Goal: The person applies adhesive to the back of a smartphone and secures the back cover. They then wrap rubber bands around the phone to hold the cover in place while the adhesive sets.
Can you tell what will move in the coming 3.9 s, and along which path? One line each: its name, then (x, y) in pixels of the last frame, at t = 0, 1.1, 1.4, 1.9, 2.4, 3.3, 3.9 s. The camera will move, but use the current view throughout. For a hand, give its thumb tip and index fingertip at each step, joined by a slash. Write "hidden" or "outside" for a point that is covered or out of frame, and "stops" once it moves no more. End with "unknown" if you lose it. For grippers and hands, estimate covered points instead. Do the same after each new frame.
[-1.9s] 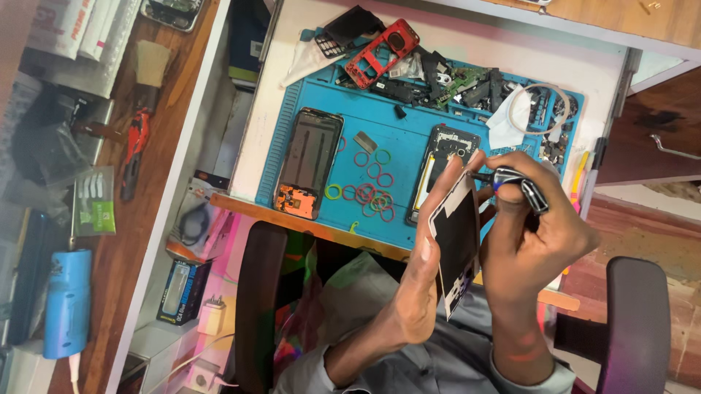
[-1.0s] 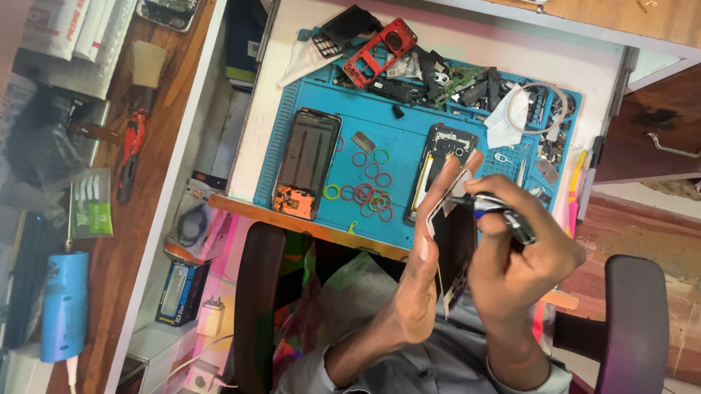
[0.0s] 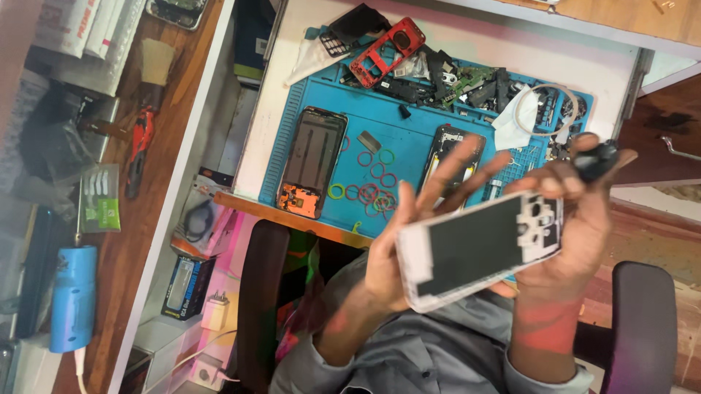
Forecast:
pale pink phone back cover: (480, 248) (440, 213) stops
black glue tube: (595, 161) (445, 241) (445, 242) (443, 245) (448, 239) (453, 228) (459, 221)
left hand: (390, 185)/(467, 149) (426, 189)/(466, 142) (427, 185)/(467, 143) (424, 188)/(469, 136) (430, 190)/(467, 143) (424, 183)/(463, 131) (424, 185)/(462, 134)
right hand: (621, 172)/(587, 168) (434, 235)/(424, 209) (435, 233)/(424, 208) (440, 238)/(426, 210) (456, 236)/(433, 205) (453, 229)/(440, 204) (444, 213)/(440, 198)

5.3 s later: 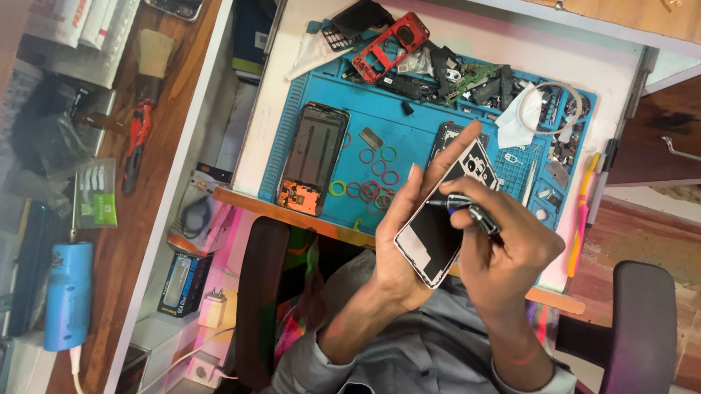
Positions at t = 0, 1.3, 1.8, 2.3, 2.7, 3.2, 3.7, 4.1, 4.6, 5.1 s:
black glue tube: (472, 211) (475, 198) (476, 197) (480, 203) (489, 190) (490, 192) (489, 191) (499, 186) (503, 181) (511, 175)
left hand: (411, 162)/(467, 139) (414, 165)/(469, 136) (415, 164)/(467, 132) (422, 172)/(472, 140) (421, 179)/(470, 143) (426, 169)/(476, 138) (426, 178)/(472, 141) (429, 179)/(468, 139) (430, 190)/(469, 141) (431, 190)/(473, 138)
right hand: (467, 205)/(456, 179) (463, 189)/(460, 172) (469, 188)/(463, 168) (471, 195)/(465, 175) (478, 183)/(473, 167) (484, 187)/(476, 167) (478, 182)/(476, 166) (480, 173)/(480, 166) (489, 173)/(486, 166) (500, 162)/(496, 156)

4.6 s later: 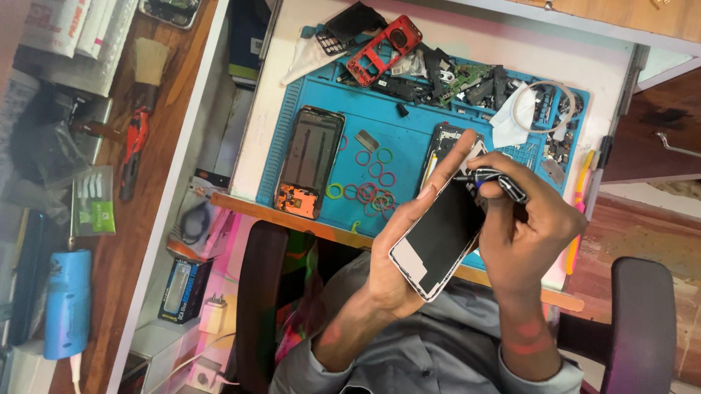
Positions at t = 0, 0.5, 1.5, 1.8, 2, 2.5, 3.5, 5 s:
pale pink phone back cover: (444, 221) (445, 222) (441, 231) (441, 231) (444, 231) (445, 233) (444, 235) (437, 236)
black glue tube: (498, 181) (506, 174) (497, 179) (502, 176) (514, 168) (508, 178) (518, 167) (524, 167)
left hand: (426, 190)/(464, 141) (426, 191)/(468, 139) (421, 201)/(461, 146) (420, 202)/(460, 147) (424, 207)/(467, 150) (423, 211)/(466, 151) (424, 210)/(466, 153) (413, 210)/(461, 154)
right hand: (484, 173)/(481, 167) (495, 163)/(491, 156) (486, 170)/(486, 158) (502, 167)/(489, 154) (505, 165)/(499, 156) (508, 179)/(496, 161) (514, 163)/(502, 154) (519, 159)/(509, 153)

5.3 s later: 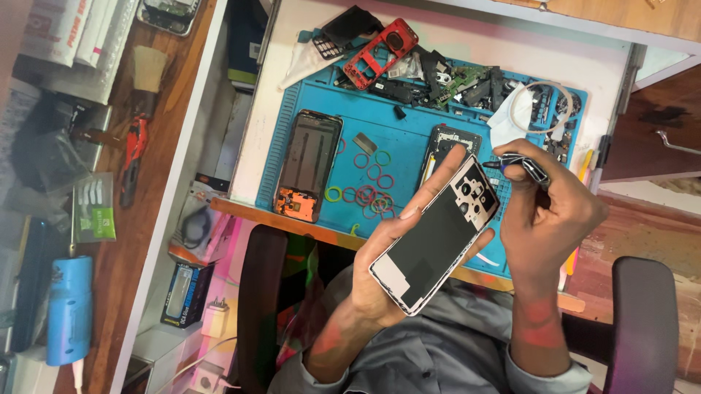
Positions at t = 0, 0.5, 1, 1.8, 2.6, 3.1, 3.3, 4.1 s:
pale pink phone back cover: (435, 235) (437, 237) (424, 232) (420, 230) (374, 203) (324, 187) (331, 186) (321, 153)
black glue tube: (522, 165) (523, 164) (535, 172) (523, 177) (556, 162) (394, 167) (353, 190) (368, 161)
left hand: (410, 212)/(455, 154) (412, 212)/(461, 157) (394, 206)/(444, 153) (385, 211)/(439, 153) (362, 214)/(350, 138) (334, 202)/(331, 160) (353, 210)/(351, 186) (367, 181)/(361, 158)
right hand: (517, 157)/(507, 151) (520, 164)/(511, 154) (524, 157)/(512, 156) (517, 166)/(503, 161) (554, 171)/(554, 171) (411, 194)/(411, 159) (362, 205)/(367, 182) (405, 110)/(397, 99)

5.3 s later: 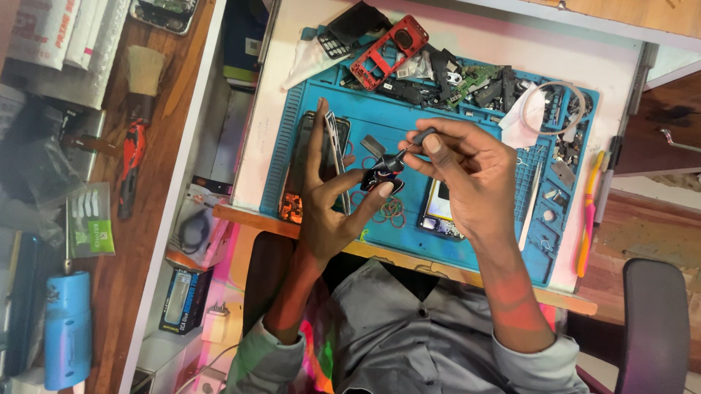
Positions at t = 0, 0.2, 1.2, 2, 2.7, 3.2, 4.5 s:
pale pink phone back cover: (336, 160) (336, 160) (312, 160) (442, 208) (524, 201) (527, 211) (457, 199)
black glue tube: (383, 173) (383, 174) (378, 168) (370, 184) (363, 196) stops
small black glue cap: (423, 137) (423, 138) (407, 129) hidden hidden hidden (361, 163)
opened smartphone body with exposed battery: (441, 199) (441, 199) (441, 199) (441, 199) (483, 188) (484, 195) (428, 163)
left hand: (386, 190)/(377, 176) (386, 189)/(377, 177) (374, 199)/(355, 154) (437, 201)/(372, 139) (472, 171)/(464, 126) (480, 174)/(457, 134) (397, 155)/(441, 140)
right hand: (430, 141)/(422, 125) (430, 141)/(421, 122) (395, 160)/(405, 120) (487, 205)/(440, 196) (565, 218)/(522, 177) (566, 233)/(516, 186) (437, 222)/(481, 174)

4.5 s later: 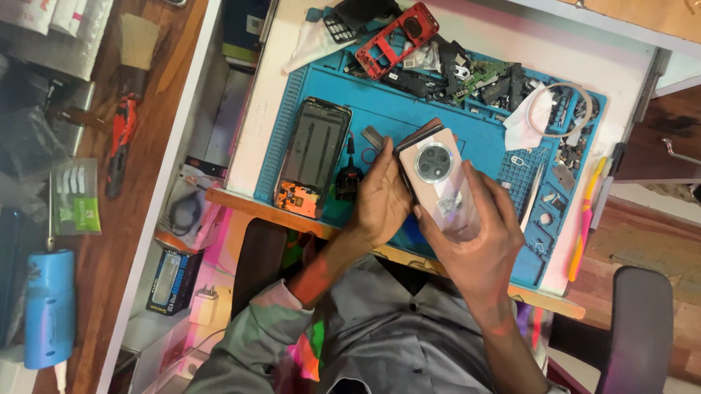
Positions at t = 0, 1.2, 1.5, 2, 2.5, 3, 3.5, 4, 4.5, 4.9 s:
opened smartphone body with exposed battery: (415, 148) (416, 141) (416, 140) (417, 140) hidden hidden hidden (440, 150) stops
left hand: (386, 140)/(432, 128) (397, 149)/(437, 134) (399, 148)/(439, 135) (406, 150)/(440, 138) (404, 150)/(431, 132) (415, 156)/(435, 133) (420, 166)/(437, 154) (412, 161)/(448, 151) (416, 165)/(440, 154) (417, 165)/(440, 153)
right hand: (422, 211)/(469, 164) (416, 212)/(462, 166) (416, 211)/(464, 164) (417, 212)/(465, 164) (447, 170)/(448, 139) (451, 169)/(448, 149) (449, 170)/(449, 163) (446, 171)/(459, 169) (445, 169)/(457, 169) (452, 161)/(458, 174)

